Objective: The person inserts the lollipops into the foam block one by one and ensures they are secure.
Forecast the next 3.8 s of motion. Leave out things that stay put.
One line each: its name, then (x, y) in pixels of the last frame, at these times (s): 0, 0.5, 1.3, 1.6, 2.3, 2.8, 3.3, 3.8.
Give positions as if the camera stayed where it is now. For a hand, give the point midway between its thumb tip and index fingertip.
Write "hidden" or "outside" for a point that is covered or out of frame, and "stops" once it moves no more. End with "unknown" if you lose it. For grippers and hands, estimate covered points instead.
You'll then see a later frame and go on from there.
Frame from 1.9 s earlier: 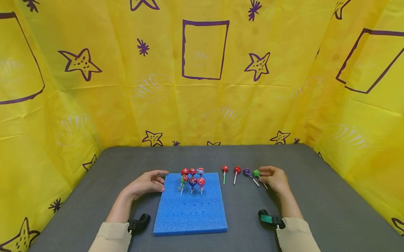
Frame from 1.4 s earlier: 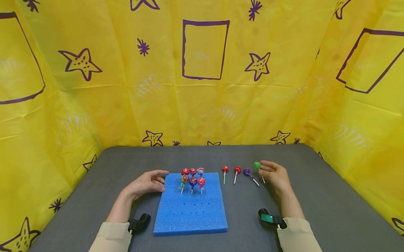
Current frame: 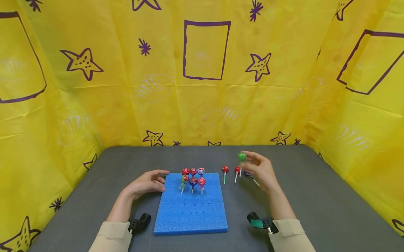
green lollipop: (242, 157) (232, 157) (214, 163) (208, 167) (195, 179) (189, 185) (188, 190) (188, 192)
right hand: (239, 160) (230, 160) (211, 165) (205, 170) (190, 179) (184, 186) (182, 191) (183, 193)

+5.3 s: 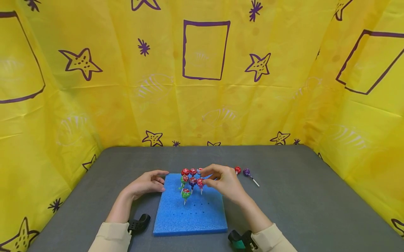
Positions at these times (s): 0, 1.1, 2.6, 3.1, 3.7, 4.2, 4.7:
purple lollipop: (247, 173) (247, 173) (247, 174) (245, 170) (239, 166) (234, 166) (229, 168)
right hand: (200, 179) (249, 169) (250, 178) (247, 175) (241, 169) (235, 170) (229, 175)

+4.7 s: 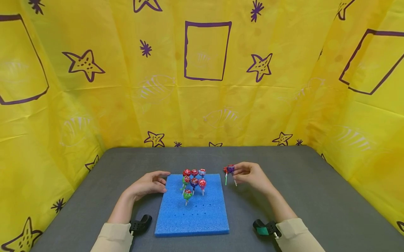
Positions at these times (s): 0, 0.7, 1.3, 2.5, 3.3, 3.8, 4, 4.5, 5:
purple lollipop: (230, 169) (224, 173) (214, 179) (201, 189) (199, 194) (199, 195) (198, 195) (195, 198) (195, 198)
right hand: (231, 175) (222, 179) (211, 186) (198, 195) (196, 198) (197, 199) (196, 199) (196, 198) (203, 188)

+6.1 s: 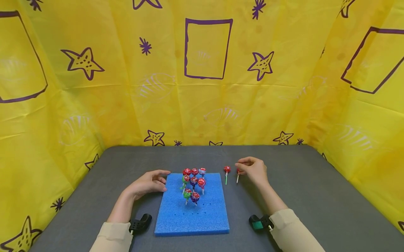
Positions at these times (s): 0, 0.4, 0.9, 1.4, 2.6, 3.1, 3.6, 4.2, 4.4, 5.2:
red lollipop with white stick: (239, 171) (239, 171) (239, 170) (240, 171) (242, 168) (240, 165) (237, 166) (232, 168) (229, 169) (219, 176)
right hand: (236, 165) (240, 167) (237, 171) (238, 173) (240, 169) (238, 167) (234, 167) (228, 168) (225, 170) (215, 177)

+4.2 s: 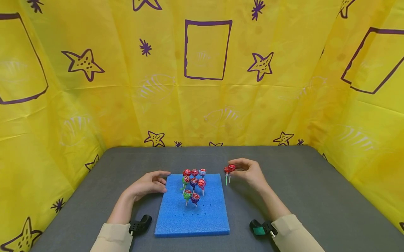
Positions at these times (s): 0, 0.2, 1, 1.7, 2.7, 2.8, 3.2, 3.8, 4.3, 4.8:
red lollipop with white stick: (232, 169) (229, 169) (219, 177) (211, 187) (207, 193) stops
right hand: (228, 169) (225, 171) (215, 178) (207, 189) (203, 195) (203, 196) (201, 197) (202, 196) (203, 194) (209, 188)

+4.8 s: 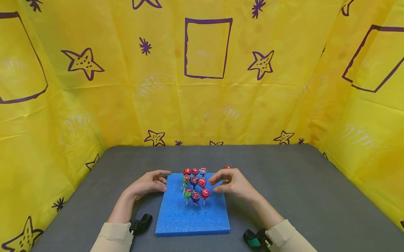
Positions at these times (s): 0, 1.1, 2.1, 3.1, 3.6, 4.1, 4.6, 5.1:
right hand: (209, 187) (225, 166) (224, 171) (225, 174) (227, 172) (228, 169) stops

